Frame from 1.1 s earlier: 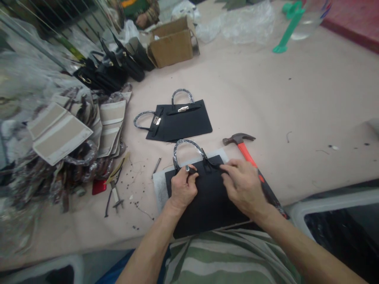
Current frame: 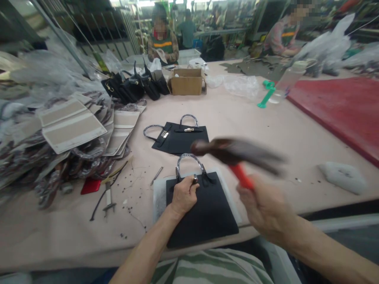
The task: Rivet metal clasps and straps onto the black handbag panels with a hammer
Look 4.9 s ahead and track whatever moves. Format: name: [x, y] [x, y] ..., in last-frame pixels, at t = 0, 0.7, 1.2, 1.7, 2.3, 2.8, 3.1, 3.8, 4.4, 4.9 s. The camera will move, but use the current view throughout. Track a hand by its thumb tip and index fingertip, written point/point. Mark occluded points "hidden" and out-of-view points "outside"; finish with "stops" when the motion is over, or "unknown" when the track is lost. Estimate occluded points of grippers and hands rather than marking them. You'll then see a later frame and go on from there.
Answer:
claw hammer with orange and black handle: [246, 181] [250, 193] [246, 191] [246, 191] [246, 191] [246, 191] [246, 191] [246, 191] [227, 191] [241, 183]
flat dark steel punch: [195, 180] [195, 181] [158, 167] hidden hidden [139, 181] stops
thin round metal punch: [157, 175] [157, 175] [157, 175] [157, 175] [153, 164] [186, 177] [186, 178] [191, 178] stops
left hand: [194, 185]/[197, 184] [196, 185]/[198, 183] [163, 168]/[162, 167] [151, 175]/[150, 175] [158, 162]/[155, 160] [188, 177]/[188, 177] [188, 177]/[189, 177] [193, 180]/[195, 181] [194, 182]/[197, 182] [194, 182]/[197, 185]
right hand: [239, 185]/[243, 195] [244, 182]/[244, 185] [204, 195]/[201, 189] [203, 193]/[201, 189] [203, 193]/[201, 190] [203, 193]/[201, 190] [204, 192]/[201, 190] [243, 187]/[244, 189] [225, 191]/[231, 199] [231, 185]/[234, 194]

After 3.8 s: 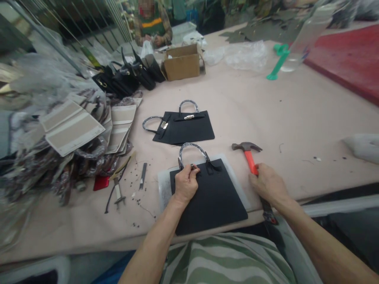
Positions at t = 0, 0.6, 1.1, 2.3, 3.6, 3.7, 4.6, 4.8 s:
claw hammer with orange and black handle: [255, 174] [232, 178] [247, 168] [256, 173] stops
black handbag panel with wrapped handle: [206, 196] [206, 196] [206, 196] [206, 196] [198, 207] [182, 207] hidden hidden
thin round metal punch: [194, 167] [197, 170] [197, 167] [155, 156] [153, 159] stops
left hand: [196, 169]/[199, 170] [197, 170]/[201, 170] [198, 171]/[201, 173] [158, 154]/[158, 156] [162, 172]/[164, 176] [146, 178]/[149, 182] unknown
right hand: [252, 171]/[253, 172] [229, 179]/[237, 186] [236, 171]/[240, 180] [210, 183]/[208, 177] [227, 170]/[226, 165] [226, 169]/[224, 164] [215, 177]/[213, 172] [216, 177]/[213, 171]

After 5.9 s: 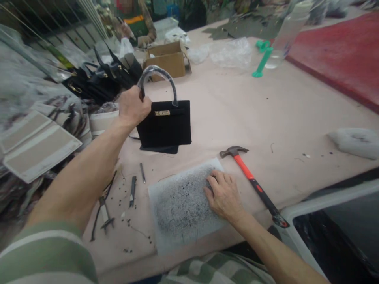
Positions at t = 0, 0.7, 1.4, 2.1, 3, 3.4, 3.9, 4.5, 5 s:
black handbag panel with clasp and wrapped handle: [164, 123] [198, 201] [202, 203] stops
two-pronged silver metal punch: [105, 215] [105, 215] [105, 215] hidden [126, 200] [122, 198] [151, 191] [155, 195] [157, 196]
left hand: [146, 98]/[142, 98] [165, 173]/[165, 179] [133, 187]/[137, 188] [114, 197]/[110, 200] [132, 200]/[129, 196] [137, 198]/[134, 194] [162, 194]/[162, 189] [165, 194]/[165, 192] [165, 194]/[166, 195]
right hand: [206, 187]/[207, 181] [243, 180]/[239, 177] [192, 198]/[186, 194] [191, 190]/[189, 191] [190, 214]/[182, 200] [191, 212]/[185, 202] stops

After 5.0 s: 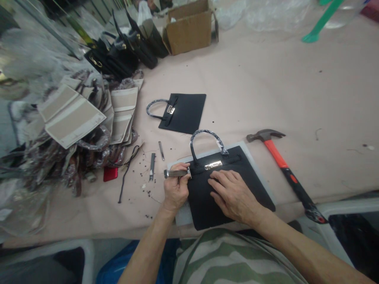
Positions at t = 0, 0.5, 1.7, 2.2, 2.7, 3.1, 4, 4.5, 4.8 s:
claw hammer with orange and black handle: [284, 167] [284, 167] [285, 174] [238, 180] [349, 119] [291, 154] [287, 169] stops
two-pronged silver metal punch: [178, 173] [180, 171] [184, 168] [190, 168] [188, 165] [188, 168] [200, 161] [224, 157] [225, 159]
left hand: [187, 172]/[188, 173] [188, 172]/[189, 171] [190, 173]/[192, 170] [191, 172]/[194, 169] [191, 173]/[194, 171] [192, 172]/[194, 168] [214, 163]/[210, 157] [232, 160]/[232, 156] [234, 161]/[233, 158]
right hand: [213, 193]/[208, 183] [214, 192]/[208, 183] [269, 166]/[275, 166] [229, 178]/[243, 187] [257, 157]/[258, 168] [273, 149]/[277, 163] [247, 171]/[242, 164] [246, 173]/[240, 167] [248, 172]/[239, 168]

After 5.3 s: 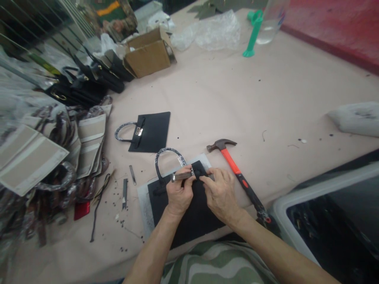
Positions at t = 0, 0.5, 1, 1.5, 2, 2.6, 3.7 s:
claw hammer with orange and black handle: [238, 174] [238, 174] [241, 180] [245, 192] [249, 198] [227, 169] [233, 177]
two-pronged silver metal punch: [184, 176] [186, 173] [190, 169] [192, 172] [192, 169] [190, 170] [113, 216]
left hand: [191, 175]/[192, 172] [193, 174]/[194, 171] [195, 174]/[197, 170] [195, 174]/[198, 172] [195, 174]/[197, 173] [195, 174]/[197, 172] [158, 192]/[159, 190]
right hand: [207, 182]/[200, 178] [217, 179]/[212, 173] [230, 175]/[233, 177] [235, 187]/[254, 198] [242, 190]/[260, 200] [218, 171]/[219, 164] [191, 179]/[188, 176]

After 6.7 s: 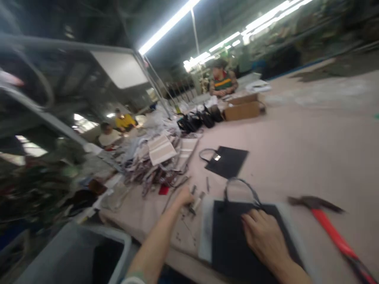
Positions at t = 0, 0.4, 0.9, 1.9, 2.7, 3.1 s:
flat dark steel punch: [195, 198] [194, 191] [223, 203] [227, 207] [232, 211] [230, 213]

